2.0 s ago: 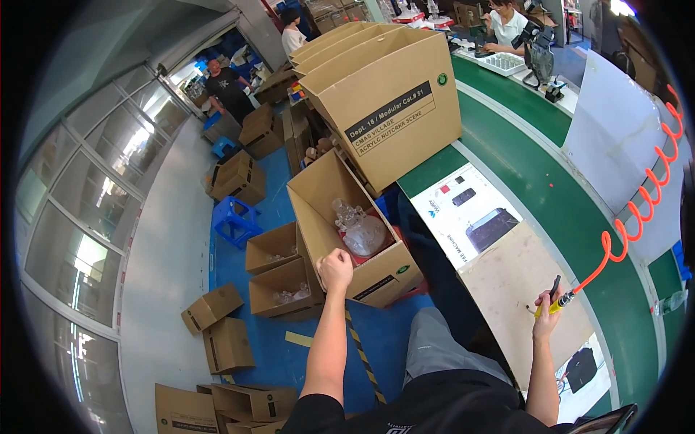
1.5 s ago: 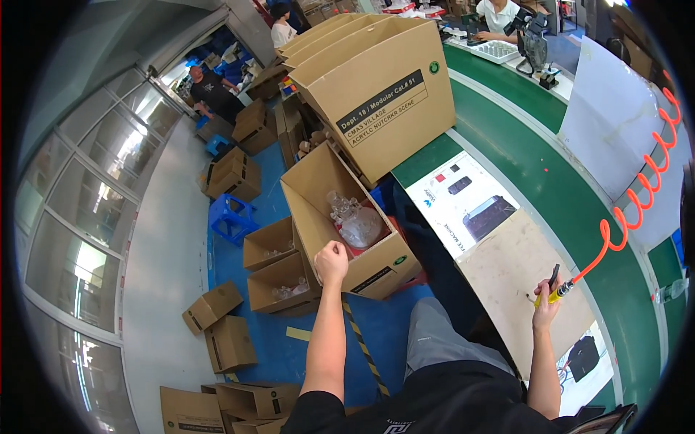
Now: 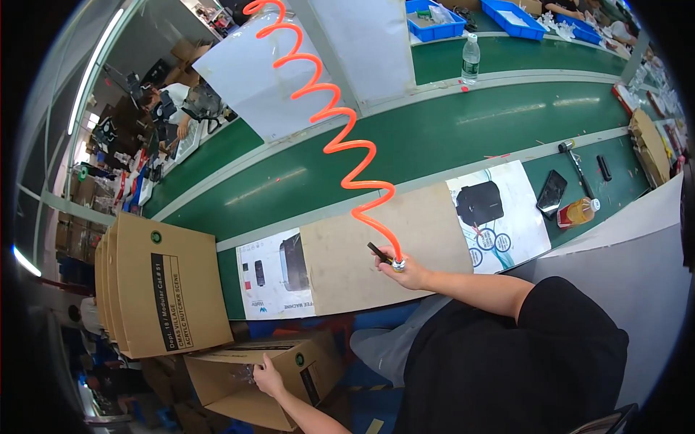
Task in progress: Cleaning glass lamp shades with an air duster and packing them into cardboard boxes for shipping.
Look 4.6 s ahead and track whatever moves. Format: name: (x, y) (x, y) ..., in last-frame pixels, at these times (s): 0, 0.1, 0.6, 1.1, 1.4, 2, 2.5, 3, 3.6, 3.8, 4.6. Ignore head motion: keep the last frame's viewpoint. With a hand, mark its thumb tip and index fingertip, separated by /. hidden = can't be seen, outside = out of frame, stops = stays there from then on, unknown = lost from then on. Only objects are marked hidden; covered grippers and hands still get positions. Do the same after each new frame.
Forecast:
yellow air duster gun with orange coiled hose: (392, 261) (392, 261) (390, 263) (409, 255) (407, 254) (408, 251) (408, 252) (406, 252) hidden hidden (407, 252)
left hand: (264, 353)/(266, 366) (264, 354)/(265, 365) (265, 357)/(266, 369) (276, 351)/(276, 363) (274, 350)/(272, 359) stops
right hand: (380, 267)/(375, 256) (380, 267)/(375, 256) (378, 269)/(371, 258) (394, 251)/(386, 239) stops

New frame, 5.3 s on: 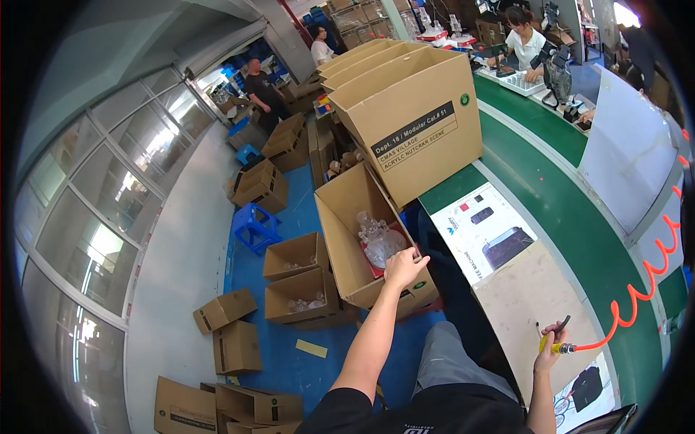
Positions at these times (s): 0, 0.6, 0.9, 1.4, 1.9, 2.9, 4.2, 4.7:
yellow air duster gun with orange coiled hose: (549, 346) (550, 347) (550, 346) (548, 348) (514, 360) (493, 349) (500, 355) (500, 356)
left hand: (427, 258)/(415, 260) (426, 257)/(413, 261) (425, 257)/(412, 261) (430, 253)/(414, 259) (480, 320)/(483, 315) (483, 361)/(484, 355) (473, 344)/(476, 343) (467, 348)/(469, 349)
right hand: (550, 332)/(557, 321) (551, 333)/(558, 322) (550, 333)/(556, 323) (547, 333)/(554, 323) (515, 348)/(518, 337) (489, 346)/(492, 342) (498, 347)/(502, 344) (499, 348)/(502, 345)

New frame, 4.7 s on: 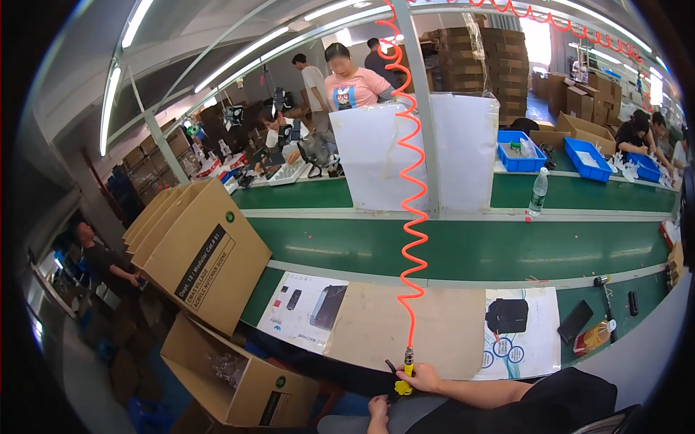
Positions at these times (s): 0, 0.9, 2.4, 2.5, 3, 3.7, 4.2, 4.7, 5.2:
left hand: (384, 397)/(386, 395) (380, 398)/(377, 392) (383, 399)/(378, 394) (383, 399)/(378, 394) (384, 400)/(379, 395) (393, 401)/(392, 396) stops

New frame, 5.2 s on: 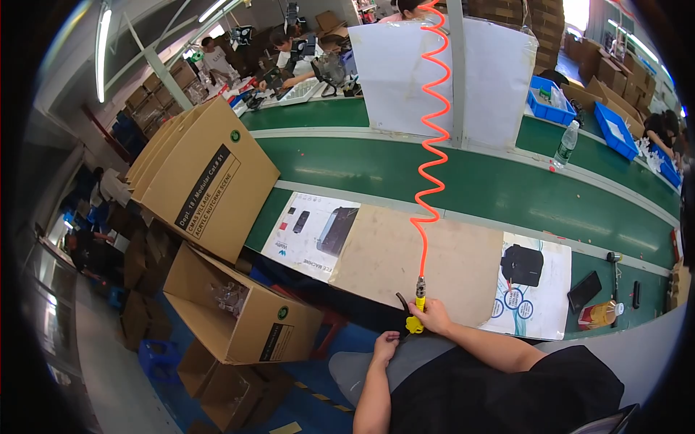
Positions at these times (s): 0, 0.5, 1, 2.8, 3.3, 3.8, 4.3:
right hand: (410, 306)/(411, 305) (410, 305)/(411, 304) (409, 305)/(411, 305) (410, 306)/(412, 305) (411, 305)/(413, 305) (411, 305)/(413, 305) (416, 310)/(411, 286)

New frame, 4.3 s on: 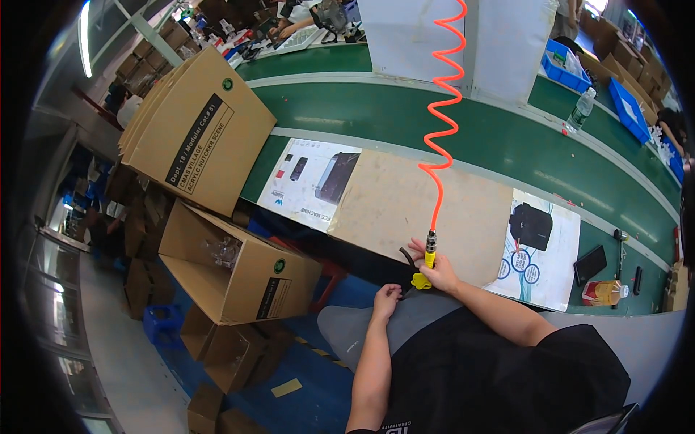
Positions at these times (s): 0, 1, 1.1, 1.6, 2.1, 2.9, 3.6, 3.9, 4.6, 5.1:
yellow air duster gun with orange coiled hose: (426, 269) (464, 238) (463, 239) (462, 246) (467, 238) (517, 235) (537, 236) (542, 227) (529, 221) (526, 221)
right hand: (419, 264)/(414, 239) (460, 218)/(464, 203) (460, 220)/(464, 206) (456, 228)/(461, 217) (454, 229)/(461, 219) (509, 220)/(506, 221) (530, 219)/(528, 224) (539, 207)/(535, 210) (525, 201)/(520, 208) (519, 202)/(514, 209)

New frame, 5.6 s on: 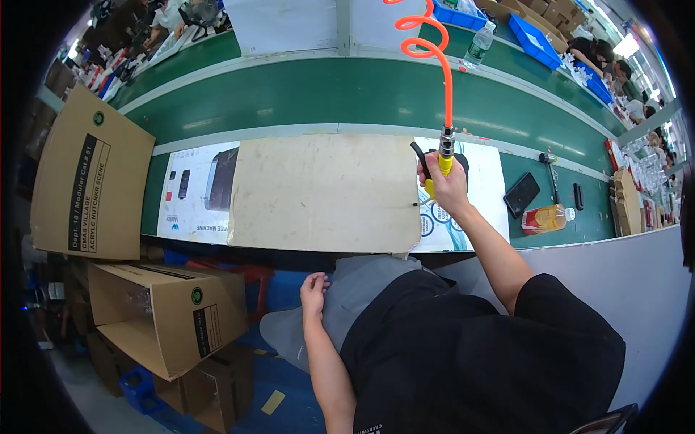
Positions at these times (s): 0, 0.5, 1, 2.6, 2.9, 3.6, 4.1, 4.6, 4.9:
yellow air duster gun with orange coiled hose: (440, 174) (439, 175) (403, 206) (410, 209) (411, 220) (384, 218) (333, 261) (270, 341) (328, 346)
right hand: (427, 156)/(425, 164) (427, 156)/(423, 169) (385, 192)/(386, 201) (383, 201)/(392, 211) (382, 213)/(393, 222) (357, 208)/(363, 214) (339, 290)/(332, 257) (348, 254)/(349, 256) (344, 281)/(346, 278)

